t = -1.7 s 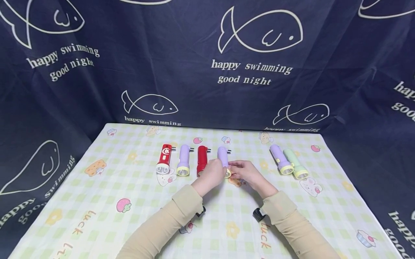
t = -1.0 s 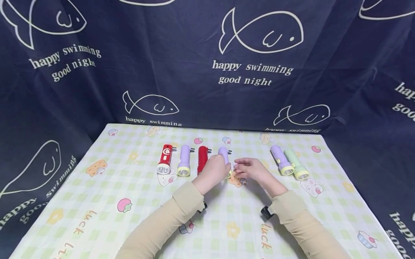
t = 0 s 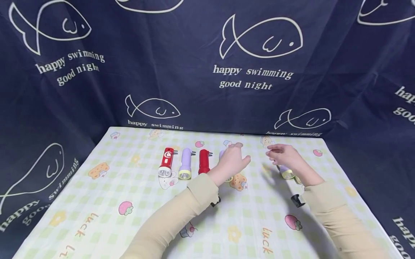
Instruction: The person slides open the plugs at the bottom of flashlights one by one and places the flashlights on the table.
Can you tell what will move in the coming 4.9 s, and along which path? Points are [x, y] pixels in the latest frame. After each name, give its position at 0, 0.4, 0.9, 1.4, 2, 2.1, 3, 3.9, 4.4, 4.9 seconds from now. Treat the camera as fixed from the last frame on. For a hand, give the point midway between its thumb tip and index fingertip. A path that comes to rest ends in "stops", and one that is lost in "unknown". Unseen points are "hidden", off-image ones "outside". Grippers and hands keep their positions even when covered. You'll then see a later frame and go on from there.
purple flashlight with yellow rim: [285, 168] [285, 168] [284, 164] [283, 164] [283, 164] [281, 163] [274, 164] [271, 163] [266, 164] [266, 161]
left hand: [250, 151] [262, 153] [268, 159] [272, 161] [274, 164] [274, 164] [274, 167] [273, 164] stops
right hand: [271, 151] [280, 151] [283, 155] [282, 155] [285, 159] [285, 160] [278, 160] [277, 158] [276, 155] [274, 153]

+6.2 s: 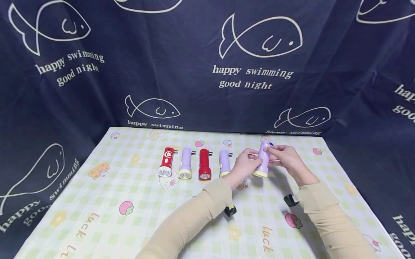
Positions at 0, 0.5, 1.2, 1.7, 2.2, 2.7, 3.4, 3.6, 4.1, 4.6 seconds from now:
purple flashlight with yellow rim: [263, 159] [261, 159] [257, 159] [253, 161] [250, 162] [249, 162] [245, 161] stops
left hand: [266, 157] [263, 158] [259, 159] [255, 160] [253, 162] [251, 160] [249, 156] [248, 157] stops
right hand: [272, 149] [269, 149] [264, 149] [261, 149] [258, 149] [257, 149] [254, 151] stops

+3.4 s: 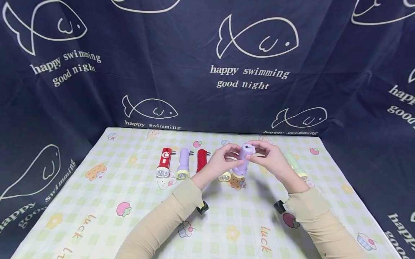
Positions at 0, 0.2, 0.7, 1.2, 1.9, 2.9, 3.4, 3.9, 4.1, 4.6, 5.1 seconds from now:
right hand: [251, 151] [251, 152] [249, 153] [249, 153] [248, 153] [245, 156] stops

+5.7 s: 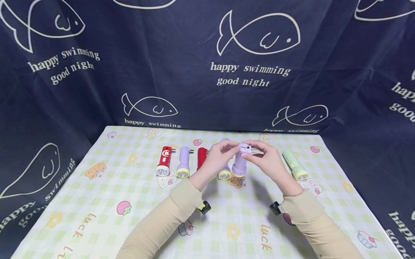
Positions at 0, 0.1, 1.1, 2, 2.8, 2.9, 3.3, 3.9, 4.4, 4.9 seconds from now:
purple flashlight with yellow rim: [241, 160] [241, 160] [243, 160] [244, 149] [251, 146] [251, 146] [251, 147] [250, 151] [247, 156] [247, 158]
left hand: [244, 147] [244, 147] [247, 153] [246, 140] [251, 148] [251, 149] [252, 154] [252, 157] [250, 160] [251, 164]
right hand: [248, 149] [248, 148] [252, 146] [251, 149] [257, 146] [258, 146] [258, 147] [257, 152] [256, 156] [255, 159]

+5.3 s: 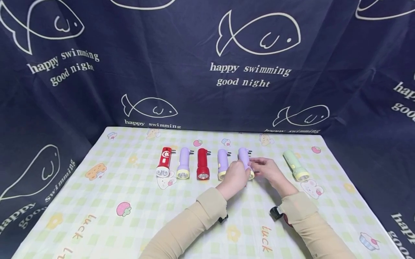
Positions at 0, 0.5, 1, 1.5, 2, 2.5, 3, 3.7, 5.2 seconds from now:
light green flashlight: [296, 165] [296, 165] [296, 165] [296, 165] [296, 165] [296, 165] [297, 167] [295, 167] [280, 164]
left hand: [251, 170] [250, 171] [250, 171] [256, 169] [265, 161] [274, 158] [279, 165] [284, 170] [285, 167]
right hand: [254, 162] [252, 164] [252, 164] [264, 160] [283, 152] [295, 153] [299, 157] [297, 160] [284, 155]

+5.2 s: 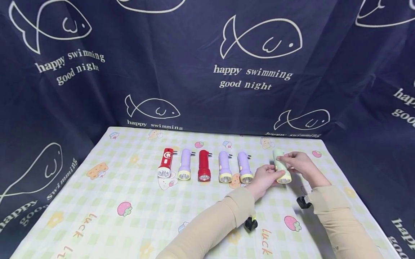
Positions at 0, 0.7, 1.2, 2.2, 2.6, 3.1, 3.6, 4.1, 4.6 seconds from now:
light green flashlight: [281, 166] [279, 163] [277, 160] [267, 159] [262, 160] [257, 161] [248, 162] [241, 167] [239, 167]
left hand: [286, 170] [284, 167] [281, 166] [269, 159] [264, 157] [259, 157] [249, 159] [243, 164] [240, 163]
right hand: [285, 158] [284, 153] [281, 151] [273, 148] [269, 149] [264, 149] [254, 151] [248, 153] [246, 154]

